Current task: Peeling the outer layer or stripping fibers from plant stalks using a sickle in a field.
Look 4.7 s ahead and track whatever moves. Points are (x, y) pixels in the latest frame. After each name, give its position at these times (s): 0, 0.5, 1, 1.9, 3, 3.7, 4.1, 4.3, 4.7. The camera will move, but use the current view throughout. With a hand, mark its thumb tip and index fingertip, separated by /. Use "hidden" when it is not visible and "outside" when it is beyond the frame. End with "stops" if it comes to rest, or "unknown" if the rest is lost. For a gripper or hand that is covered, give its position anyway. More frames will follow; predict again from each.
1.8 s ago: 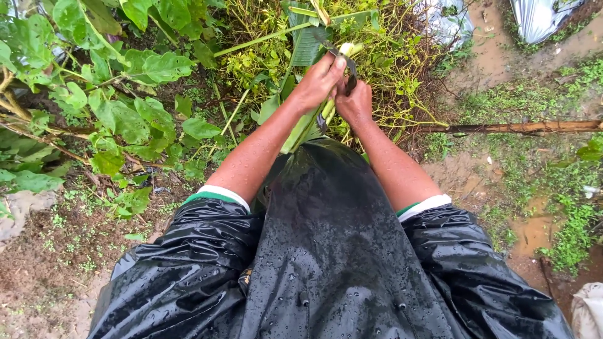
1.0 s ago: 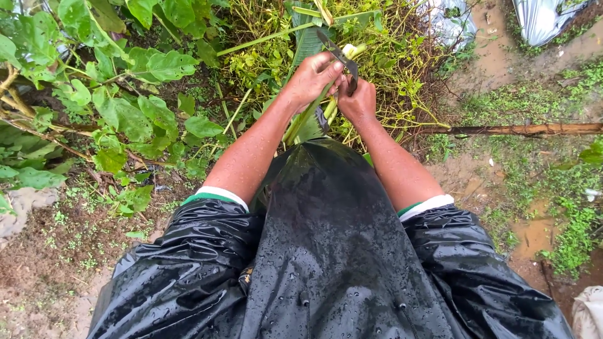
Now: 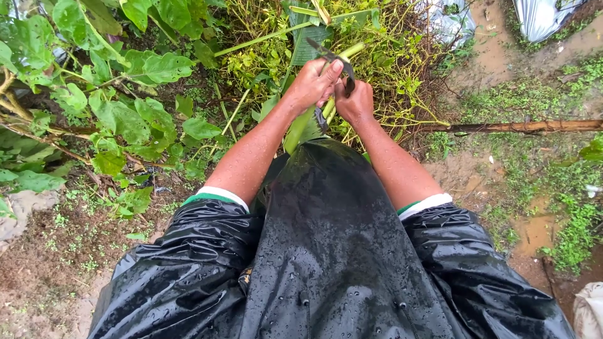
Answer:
dark curved sickle: (350, 83) (373, 79) (361, 84) (354, 89) stops
thick green banana leaf stalk: (307, 113) (315, 93) (306, 91) (314, 109) (314, 112) (317, 109) stops
left hand: (341, 64)/(345, 75) (329, 50)/(342, 50) (334, 53)/(332, 35) (340, 68)/(343, 77) (338, 68)/(344, 81) (337, 66)/(342, 81) (336, 62)/(342, 78) (341, 65)/(343, 76) (342, 64)/(340, 74)
right hand: (340, 82)/(339, 97) (350, 75)/(347, 84) (340, 79)/(343, 97) (337, 89)/(339, 99) (336, 96)/(337, 106) (343, 95)/(344, 110) (338, 94)/(338, 108) stops

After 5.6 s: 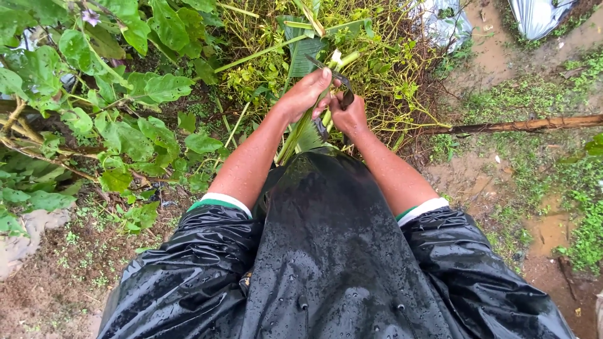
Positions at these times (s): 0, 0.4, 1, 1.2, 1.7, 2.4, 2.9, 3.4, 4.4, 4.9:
left hand: (330, 69)/(334, 76) (328, 68)/(335, 88) (324, 68)/(328, 73) (336, 81)/(329, 71) (331, 87)/(336, 80) (340, 88)/(338, 94) (345, 81)/(340, 92) (341, 77)/(340, 80) (344, 95)/(343, 81) (331, 69)/(337, 98)
right hand: (332, 101)/(331, 110) (334, 100)/(337, 113) (330, 101)/(333, 114) (332, 100)/(333, 113) (336, 100)/(337, 111) (334, 103)/(333, 113) (341, 99)/(343, 112) (337, 102)/(338, 114) (340, 99)/(339, 107) (337, 97)/(338, 108)

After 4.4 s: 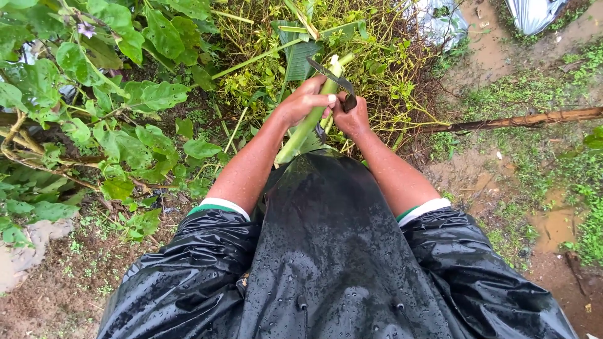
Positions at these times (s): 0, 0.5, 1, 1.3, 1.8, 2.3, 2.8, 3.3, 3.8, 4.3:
dark curved sickle: (350, 100) (348, 101) (355, 94) (362, 97) (359, 98) (357, 100) (353, 99) (351, 101) stops
thick green banana leaf stalk: (311, 117) (308, 114) (305, 113) (306, 111) (303, 103) (309, 113) (310, 117) stops
left hand: (339, 95)/(338, 82) (324, 70)/(332, 99) (328, 66)/(333, 82) (332, 79)/(324, 74) (320, 76)/(319, 56) (323, 67)/(331, 76) (332, 84)/(330, 78) (335, 75)/(333, 98) (336, 73)/(335, 94) (330, 70)/(342, 81)

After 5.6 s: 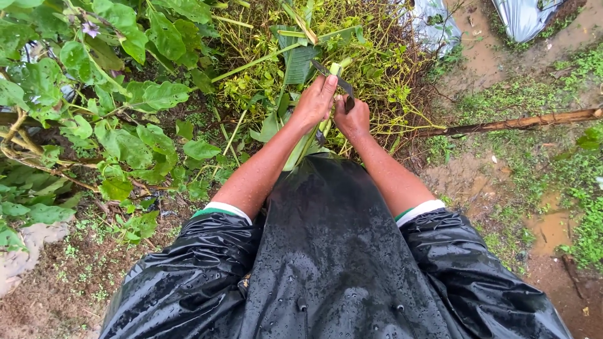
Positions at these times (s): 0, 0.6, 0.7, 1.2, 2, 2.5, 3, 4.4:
thick green banana leaf stalk: (312, 120) (313, 118) (313, 117) (309, 116) (306, 130) (306, 125) (307, 121) (297, 113)
left hand: (332, 75)/(336, 87) (330, 72)/(329, 77) (333, 70)/(327, 74) (339, 84)/(330, 76) (338, 94)/(339, 111) (337, 86)/(334, 84) (340, 86)/(329, 97) (318, 82)/(313, 65)

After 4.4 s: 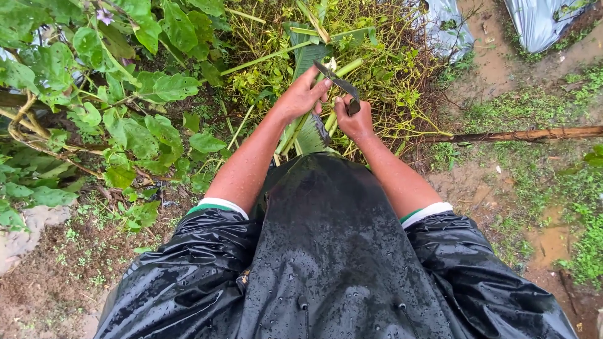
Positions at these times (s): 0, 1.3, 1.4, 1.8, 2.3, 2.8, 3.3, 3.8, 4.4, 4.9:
dark curved sickle: (354, 103) (345, 108) (344, 108) (343, 108) (339, 109) (344, 109) (347, 110) (350, 111) (350, 107) (352, 106)
left hand: (328, 82)/(324, 64) (322, 89)/(323, 106) (322, 87)/(321, 109) (319, 87)/(319, 107) (315, 86)/(319, 99) (322, 86)/(328, 95) (330, 91)/(332, 106) (339, 88)/(332, 105) (336, 91)/(333, 90) (335, 95)/(335, 89)
right hand: (340, 99)/(341, 114) (328, 107)/(333, 120) (327, 107)/(334, 120) (329, 107)/(334, 119) (330, 105)/(334, 120) (330, 104)/(333, 117) (333, 107)/(336, 119) (337, 107)/(340, 119) stops

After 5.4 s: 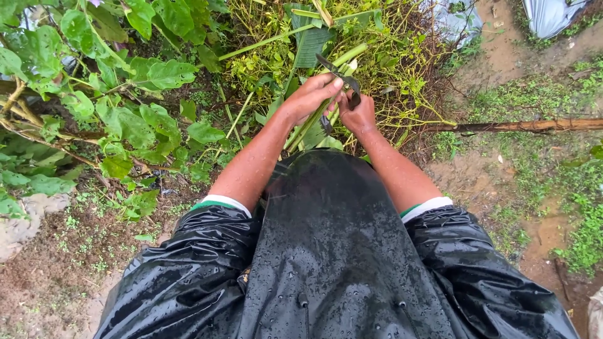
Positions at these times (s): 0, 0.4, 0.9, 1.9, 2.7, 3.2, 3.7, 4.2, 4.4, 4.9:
dark curved sickle: (354, 97) (356, 96) (354, 94) (385, 109) (384, 120) (394, 128) (359, 122) (380, 121) (397, 128) (418, 146)
thick green banana leaf stalk: (318, 108) (321, 107) (325, 108) (343, 98) (353, 108) (358, 126) (325, 124) (289, 100) (285, 96) (328, 113)
left hand: (342, 81)/(346, 86) (344, 71)/(345, 89) (343, 69)/(340, 96) (355, 76)/(362, 73) (352, 117)/(361, 97) (310, 148)/(308, 130) (328, 139)/(327, 110) (299, 106)/(298, 80) (296, 98)/(288, 74) (342, 96)/(344, 101)
right hand: (341, 95)/(342, 107) (343, 94)/(343, 108) (346, 95)/(346, 109) (356, 101)/(357, 98) (352, 114)/(361, 106) (366, 120)/(376, 116) (324, 121)/(334, 114) (359, 111)/(356, 115) (377, 117)/(377, 130) (396, 134)/(395, 148)

